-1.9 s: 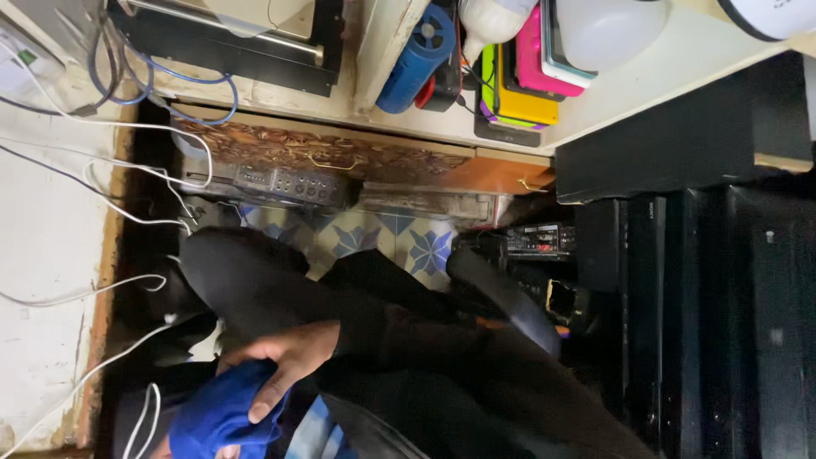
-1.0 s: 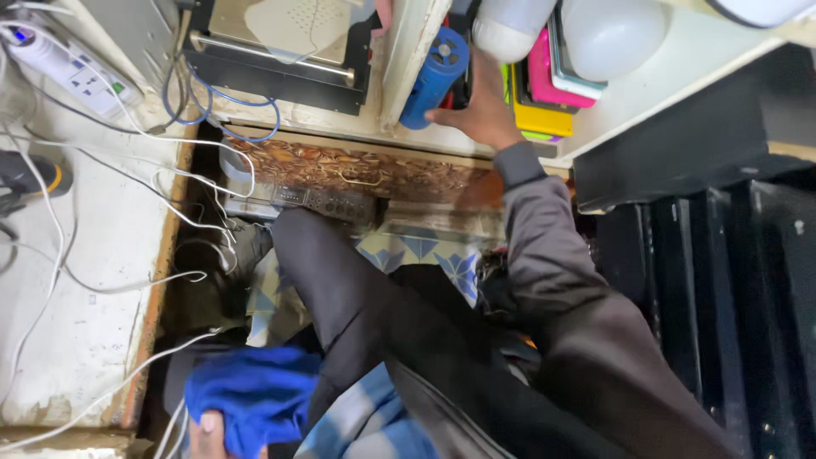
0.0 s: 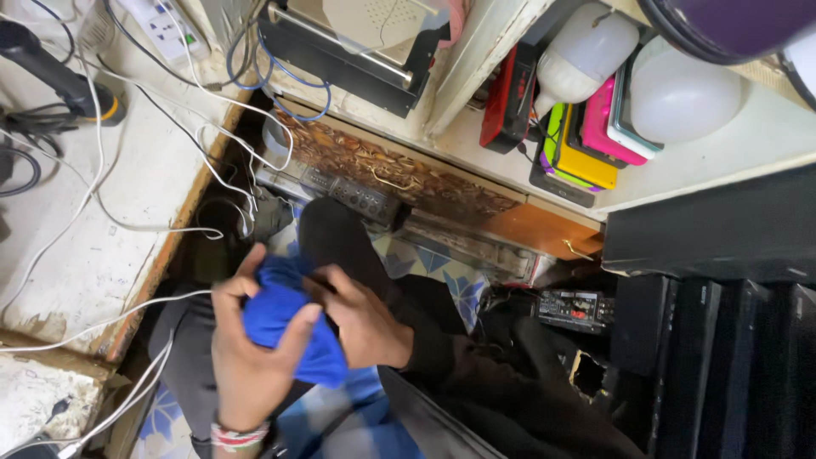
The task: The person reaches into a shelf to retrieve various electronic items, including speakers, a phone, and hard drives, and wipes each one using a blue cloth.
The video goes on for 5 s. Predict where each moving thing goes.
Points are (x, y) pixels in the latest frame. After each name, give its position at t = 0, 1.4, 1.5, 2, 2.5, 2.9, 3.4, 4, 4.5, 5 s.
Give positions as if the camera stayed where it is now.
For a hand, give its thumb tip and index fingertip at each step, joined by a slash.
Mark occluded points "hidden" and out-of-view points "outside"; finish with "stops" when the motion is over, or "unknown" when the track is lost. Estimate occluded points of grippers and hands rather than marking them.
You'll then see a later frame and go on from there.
blue cloth: (278, 310) (212, 360) (162, 362) (141, 392) (198, 354) (259, 348) (203, 387) (151, 374) (134, 398) (160, 420)
blue cylindrical speaker: (319, 351) (259, 347) (240, 350) (269, 347) (252, 324) (312, 259) (267, 330) (223, 350) (260, 322) (93, 170)
left hand: (314, 316)/(261, 302) (266, 351)/(234, 320) (197, 352)/(194, 323) (198, 394)/(121, 348) (233, 356)/(233, 331) (254, 350)/(252, 323) (223, 357)/(212, 387) (213, 357)/(120, 354) (180, 378)/(123, 368) (183, 406)/(153, 391)
right hand: (303, 351)/(299, 289) (245, 394)/(231, 292) (253, 426)/(229, 308) (288, 381)/(244, 329) (248, 395)/(258, 298) (302, 324)/(312, 268) (236, 392)/(221, 315) (244, 411)/(230, 313) (266, 362)/(251, 311) (91, 232)/(103, 148)

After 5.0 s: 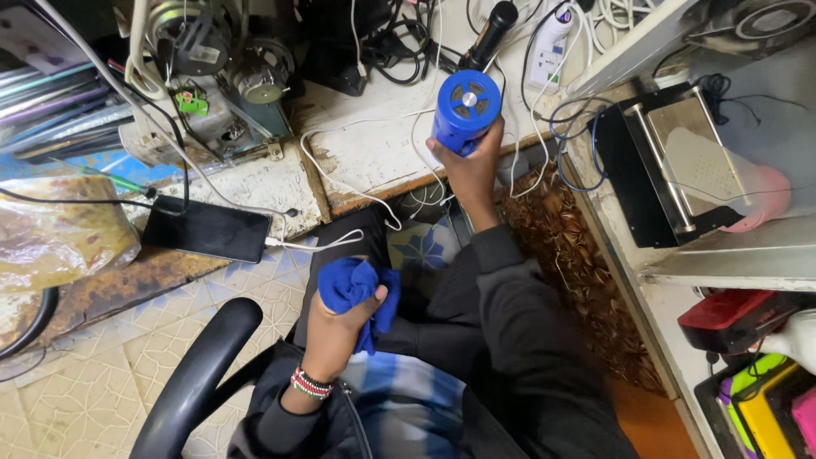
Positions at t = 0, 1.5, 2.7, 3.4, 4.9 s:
blue cloth: (357, 291) (394, 306) (493, 318) (459, 283) (460, 263)
red and black radio speaker: (733, 320) (764, 320) (627, 338) (447, 291) (429, 345)
left hand: (381, 297)/(365, 268) (374, 289)/(392, 282) (479, 283)/(503, 298) (403, 268)/(427, 301) (427, 322)/(449, 324)
right hand: (429, 146)/(486, 110) (720, 326)/(747, 348) (654, 411)/(658, 391) (426, 332)/(470, 274) (472, 249)/(455, 217)

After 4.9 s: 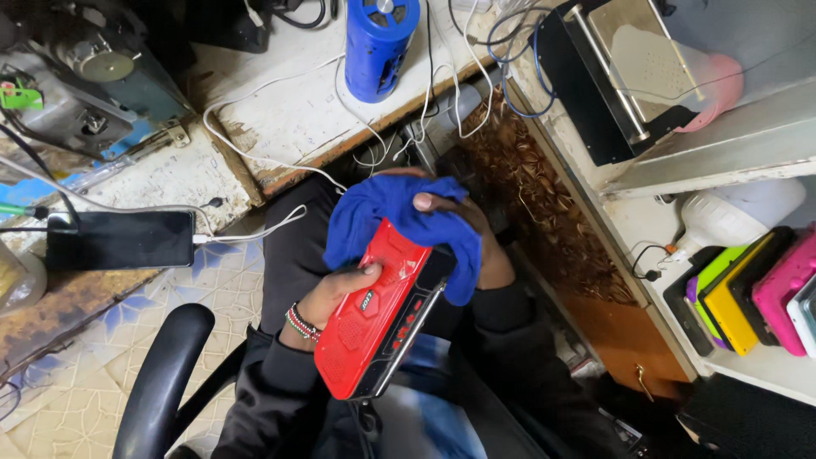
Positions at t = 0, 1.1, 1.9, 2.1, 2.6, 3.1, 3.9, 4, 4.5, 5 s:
blue cloth: (402, 217) (459, 216) (413, 297) (424, 303) (404, 256) (405, 247) (377, 295) (407, 303) (392, 267) (378, 282)
red and black radio speaker: (380, 310) (359, 265) (327, 251) (320, 249) (346, 260) (344, 260) (298, 218) (289, 222) (296, 222) (314, 225)
left hand: (384, 283)/(408, 280) (343, 227)/(380, 246) (316, 240)/(326, 230) (305, 234)/(320, 224) (319, 234)/(342, 233) (327, 237)/(350, 232) (256, 214)/(291, 191) (247, 216)/(275, 189) (274, 223)/(300, 201) (276, 223)/(304, 200)
right hand: (409, 199)/(389, 166) (489, 229)/(507, 184) (391, 291)/(390, 279) (423, 286)/(419, 282) (392, 286)/(399, 240) (399, 268)/(389, 242) (384, 343)/(367, 332) (416, 321)/(407, 297) (392, 283)/(412, 232) (350, 318)/(416, 276)

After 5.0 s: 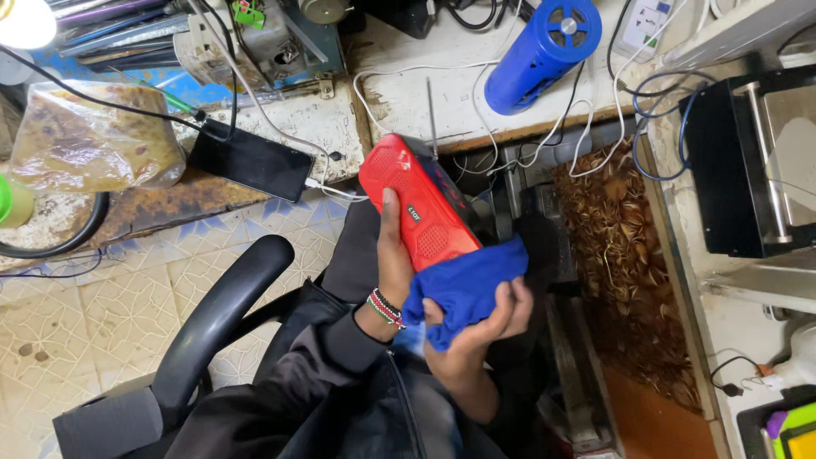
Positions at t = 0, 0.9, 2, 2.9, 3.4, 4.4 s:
blue cloth: (467, 287) (435, 313) (526, 324) (578, 256) (537, 254) (554, 299)
red and black radio speaker: (421, 214) (473, 242) (446, 245) (457, 319) (439, 294) (463, 245)
left hand: (392, 200)/(418, 188) (468, 241)/(485, 227) (422, 225)/(463, 227) (432, 304)/(455, 294) (442, 293)/(459, 269) (466, 239)/(452, 207)
right hand: (428, 310)/(506, 295) (513, 345)/(501, 297) (526, 399)/(485, 395) (583, 298)/(636, 288) (517, 283)/(563, 223) (552, 360)/(564, 331)

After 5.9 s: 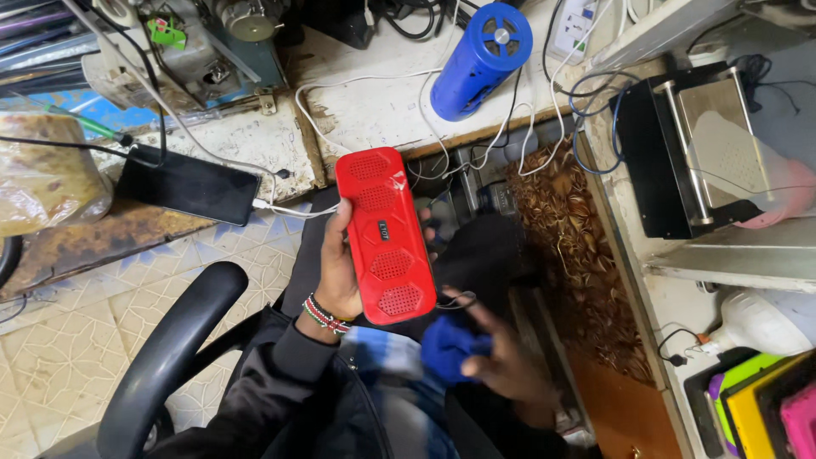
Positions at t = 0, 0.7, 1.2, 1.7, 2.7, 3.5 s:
blue cloth: (454, 349) (421, 258) (433, 226) (417, 277) (397, 270) (405, 286)
red and black radio speaker: (385, 233) (410, 140) (383, 104) stops
white light bulb with cord: (762, 323) (762, 323) (762, 323) (762, 323) (617, 293) outside
left hand: (348, 213)/(411, 207) (412, 178)/(387, 150) (415, 231)/(412, 194) (403, 282)/(396, 270) (384, 261)/(394, 248) (399, 343)/(423, 347)
right hand: (480, 376)/(453, 307) (407, 220)/(441, 187) (434, 207)/(463, 181) (656, 341)/(670, 333) (567, 344)/(547, 345) (736, 204)/(808, 209)

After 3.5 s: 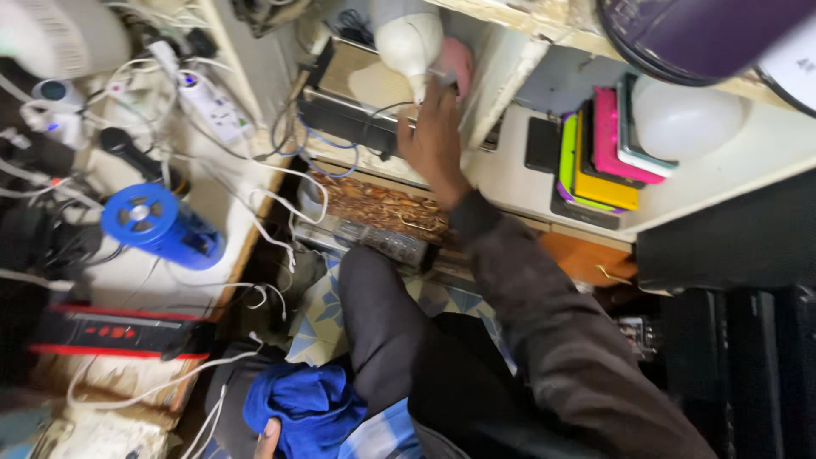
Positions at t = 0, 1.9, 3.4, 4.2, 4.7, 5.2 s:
blue cloth: (303, 405) (299, 399) (228, 405) (331, 404) (338, 406) (344, 415)
black smartphone: (542, 144) (444, 238) outside (285, 367) (304, 372) (288, 367)
left hand: (346, 443)/(364, 422) (244, 444)/(263, 394) (221, 424)/(203, 390) (335, 391)/(331, 365) (348, 413)/(348, 372) (342, 402)/(335, 365)
right hand: (399, 122)/(427, 86) (442, 276)/(425, 249) outside/(287, 426) (321, 390)/(292, 331) (312, 374)/(321, 319) (341, 345)/(301, 303)

